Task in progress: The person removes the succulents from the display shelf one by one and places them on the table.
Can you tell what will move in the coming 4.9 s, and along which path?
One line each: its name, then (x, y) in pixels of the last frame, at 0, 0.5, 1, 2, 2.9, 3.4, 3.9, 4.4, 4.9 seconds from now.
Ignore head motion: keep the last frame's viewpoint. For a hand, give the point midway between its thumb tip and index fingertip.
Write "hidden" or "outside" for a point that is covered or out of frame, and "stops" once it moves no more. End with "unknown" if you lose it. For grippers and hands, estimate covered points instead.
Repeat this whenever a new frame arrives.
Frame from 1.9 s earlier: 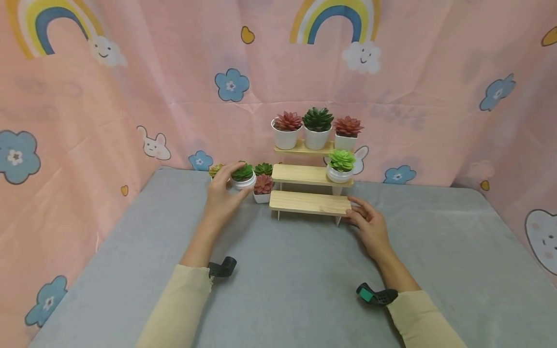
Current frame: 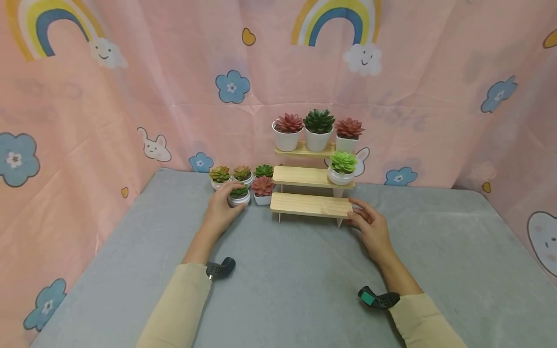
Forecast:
lime green succulent in round white pot: (342, 168) (342, 168) (342, 168) (342, 168) (342, 169) (342, 171) (328, 176) (301, 180) (257, 177)
left hand: (254, 195) (254, 193) (280, 171) (355, 159) (362, 168) (359, 169) (346, 173) (319, 178) (273, 174)

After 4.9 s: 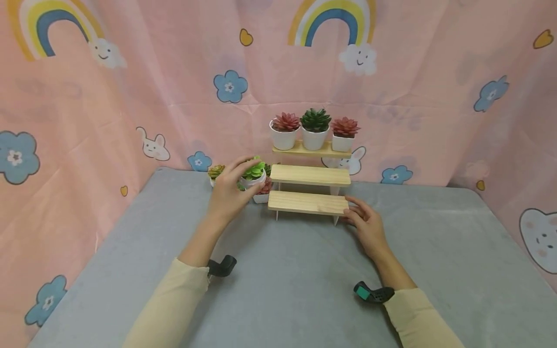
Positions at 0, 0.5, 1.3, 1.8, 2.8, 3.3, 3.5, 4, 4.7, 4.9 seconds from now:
lime green succulent in round white pot: (254, 175) (216, 180) (208, 190) (212, 195) stops
left hand: (270, 172) (232, 177) (225, 186) (229, 193) (250, 154) (278, 132) (286, 127) (302, 126) (302, 131) (298, 134)

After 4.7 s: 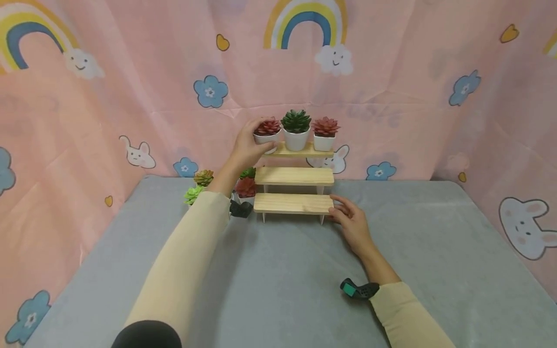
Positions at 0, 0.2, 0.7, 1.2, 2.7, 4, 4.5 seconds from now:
red succulent in round white pot: (267, 134) (263, 138) (249, 155) (235, 182) (238, 212) stops
left hand: (283, 132) (280, 135) (267, 153) (252, 179) (257, 209) (285, 134) (305, 118)

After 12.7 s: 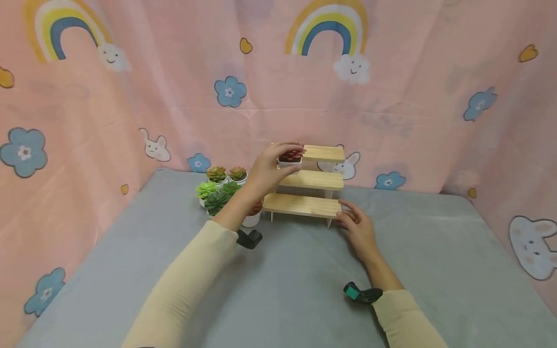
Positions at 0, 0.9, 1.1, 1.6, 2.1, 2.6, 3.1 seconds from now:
red succulent in square white pot: (291, 159) (211, 186) (199, 189) (185, 192) (184, 202) (191, 211) (193, 212)
left hand: (308, 157) (227, 183) (217, 187) (203, 191) (202, 201) (208, 210) (210, 212)

